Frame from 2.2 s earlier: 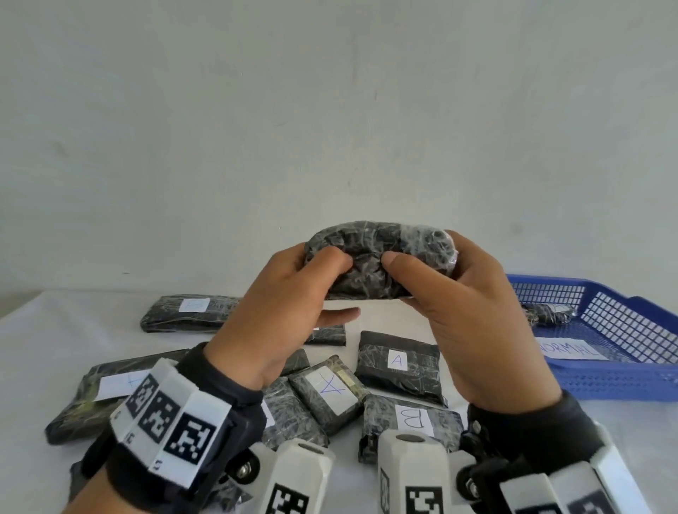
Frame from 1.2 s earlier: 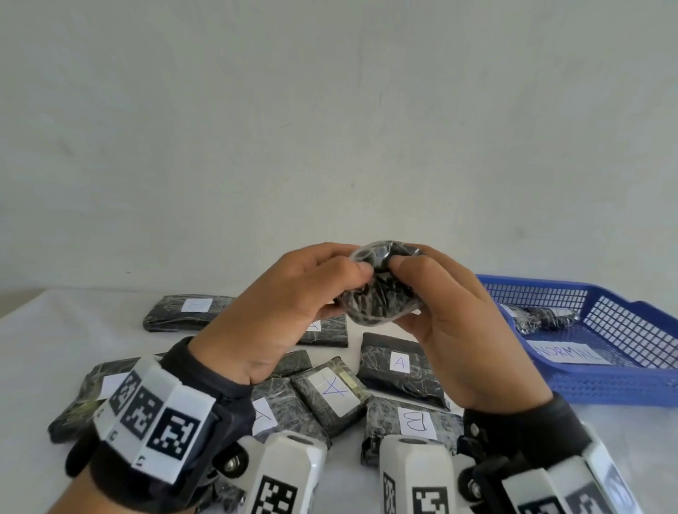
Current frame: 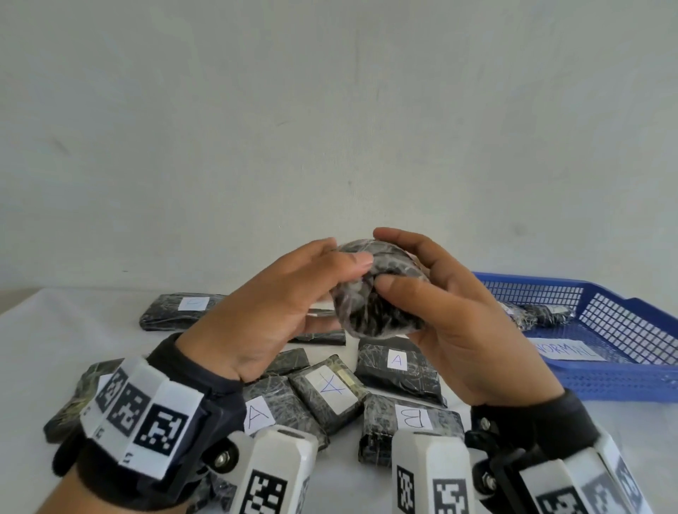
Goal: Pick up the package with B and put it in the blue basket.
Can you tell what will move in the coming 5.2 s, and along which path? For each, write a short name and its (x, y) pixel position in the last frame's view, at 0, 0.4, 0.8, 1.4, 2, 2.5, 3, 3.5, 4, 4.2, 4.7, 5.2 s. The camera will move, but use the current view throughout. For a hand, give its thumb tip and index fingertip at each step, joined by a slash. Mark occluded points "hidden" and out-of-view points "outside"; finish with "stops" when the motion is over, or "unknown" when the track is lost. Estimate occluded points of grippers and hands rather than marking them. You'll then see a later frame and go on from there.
rounded black wrapped package labeled B: (378, 288) (368, 267) (388, 271) (383, 274) (384, 286) (373, 285) (379, 280) (385, 273) (375, 258) (369, 288) (396, 275) (402, 289)
left hand: (365, 272)/(370, 263) (391, 320)/(353, 214) (374, 265)/(397, 276) (387, 280)/(384, 283) (380, 275)/(362, 300) (370, 268)/(378, 301) (388, 293)/(359, 274) (362, 270)/(353, 256) (345, 247)/(338, 228) (343, 253)/(346, 281) (393, 262)/(375, 256) (404, 311)/(369, 236)
right hand: (383, 296)/(372, 240) (399, 246)/(359, 260) (389, 264)/(369, 287) (390, 276)/(363, 281) (381, 256)/(364, 273) (386, 288)/(358, 282) (405, 263)/(373, 274) (408, 262)/(381, 265) (429, 238)/(386, 261) (418, 263)/(390, 290) (411, 272)/(399, 265) (436, 291)/(415, 251)

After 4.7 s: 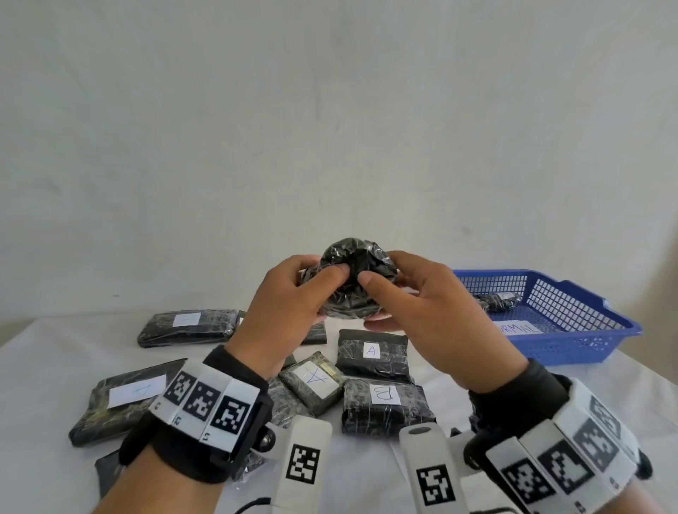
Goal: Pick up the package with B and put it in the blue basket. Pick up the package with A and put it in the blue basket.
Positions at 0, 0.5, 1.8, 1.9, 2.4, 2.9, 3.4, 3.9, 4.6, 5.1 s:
rounded black wrapped package labeled B: (352, 278) (355, 287) (356, 289) (359, 285) (382, 321) (514, 259) (481, 310) (486, 319) stops
flat black wrapped package labeled A: (373, 355) (373, 355) (373, 355) (373, 355) (373, 355) (373, 355) (373, 355) (373, 355) (369, 352) (301, 240)
left hand: (348, 268)/(339, 264) (358, 302)/(333, 249) (374, 321)/(325, 244) (371, 320)/(342, 257) (375, 286)/(378, 315) (462, 272)/(461, 286) (466, 315)/(455, 291) (454, 306)/(445, 280) (319, 323)/(309, 318) (283, 218)/(292, 219)
right hand: (363, 274)/(356, 270) (379, 286)/(364, 259) (377, 287)/(373, 266) (384, 294)/(382, 259) (387, 289)/(377, 326) (519, 245)/(529, 257) (489, 293)/(510, 297) (473, 282)/(491, 289) (376, 381)/(380, 340) (326, 280)/(331, 179)

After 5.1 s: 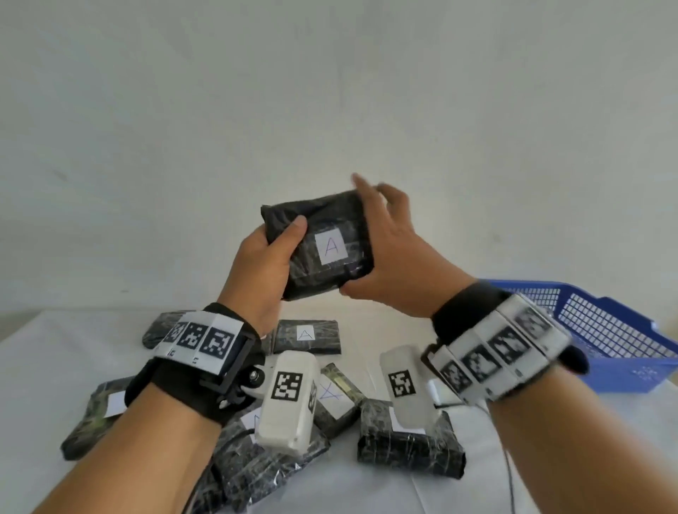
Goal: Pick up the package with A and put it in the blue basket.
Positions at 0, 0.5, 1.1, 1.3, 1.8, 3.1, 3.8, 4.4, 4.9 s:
flat black wrapped package labeled A: (320, 244) (337, 279) (331, 298) (334, 296) (331, 294) (341, 276) (332, 263) (331, 257) (331, 250)
left hand: (301, 218)/(311, 219) (290, 239)/(317, 241) (317, 246)/(310, 281) (297, 235)/(320, 261) (278, 226)/(303, 255) (300, 242)/(311, 234) (310, 248)/(300, 209) (286, 242)/(310, 209) (314, 253)/(294, 195)
right hand: (346, 289)/(356, 176) (367, 257)/(354, 245) (336, 251)/(338, 263) (347, 245)/(356, 273) (392, 230)/(386, 279) (399, 226)/(390, 251) (340, 240)/(385, 230) (385, 237)/(376, 219) (352, 241)/(367, 209)

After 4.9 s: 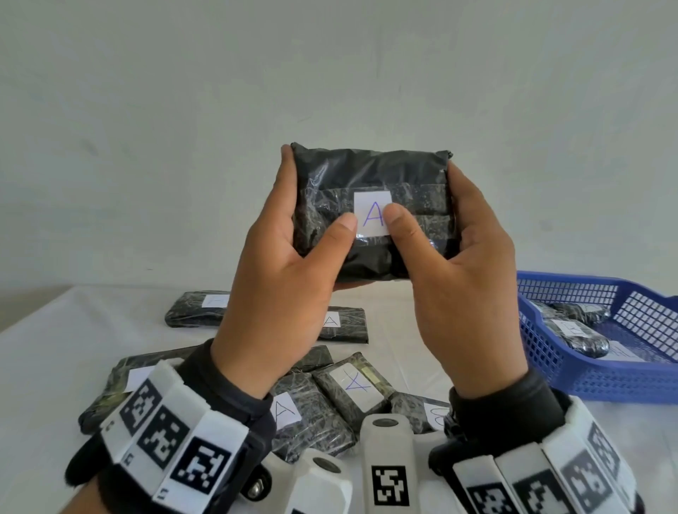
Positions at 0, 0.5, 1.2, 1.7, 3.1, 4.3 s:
flat black wrapped package labeled A: (373, 213) (368, 209) (372, 212) (368, 214) (371, 238) (370, 253)
left hand: (353, 216)/(330, 150) (326, 228)/(324, 147) (358, 232)/(354, 169) (358, 236)/(355, 183) (316, 220)/(345, 225) (346, 209)/(348, 239)
right hand: (397, 204)/(415, 168) (404, 214)/(407, 168) (414, 221)/(408, 180) (374, 247)/(412, 167) (429, 216)/(414, 232) (383, 212)/(374, 233)

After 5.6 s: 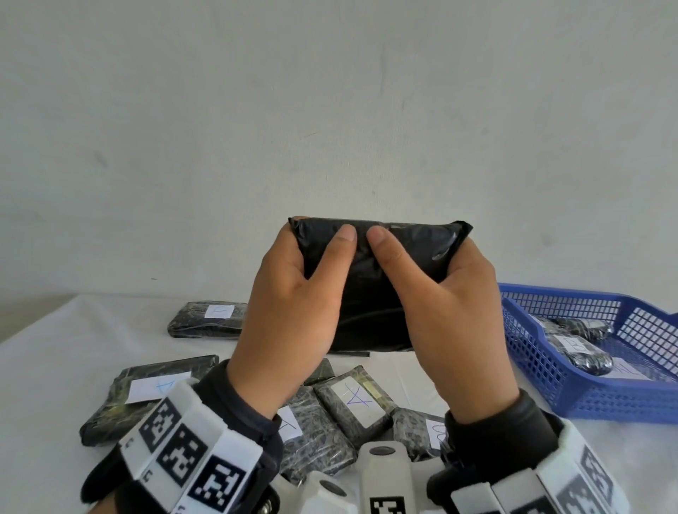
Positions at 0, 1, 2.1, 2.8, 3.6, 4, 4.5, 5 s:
flat black wrapped package labeled A: (374, 283) (372, 278) (367, 238) (367, 233) (382, 243) (381, 251) stops
left hand: (346, 231)/(358, 240) (349, 225)/(362, 239) (325, 225)/(347, 191) (347, 244)/(332, 182) (358, 245)/(325, 196) (350, 236)/(358, 247) (352, 237)/(357, 248) (310, 204)/(362, 231)
right hand: (374, 237)/(380, 246) (404, 225)/(415, 237) (415, 232)/(433, 188) (373, 247)/(420, 186) (419, 230)/(403, 233) (403, 231)/(408, 245) (402, 233)/(412, 249) (461, 227)/(420, 237)

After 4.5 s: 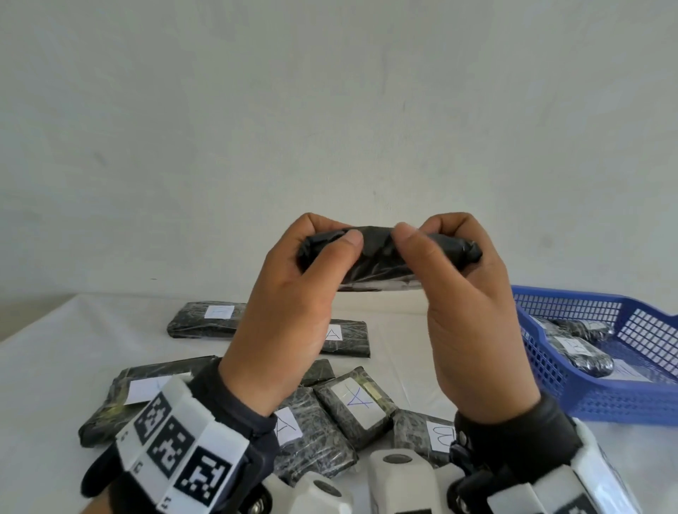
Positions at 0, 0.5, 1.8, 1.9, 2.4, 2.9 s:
flat black wrapped package labeled A: (383, 255) (384, 251) (384, 253) (382, 254) (382, 255) (370, 255)
left hand: (355, 238)/(359, 248) (312, 205)/(364, 232) (374, 238)/(382, 263) (354, 239)/(372, 264) (322, 225)/(355, 254) (361, 241)/(378, 276)
right hand: (404, 234)/(415, 251) (464, 228)/(422, 238) (398, 245)/(378, 255) (406, 248)/(380, 257) (434, 232)/(400, 241) (379, 240)/(360, 252)

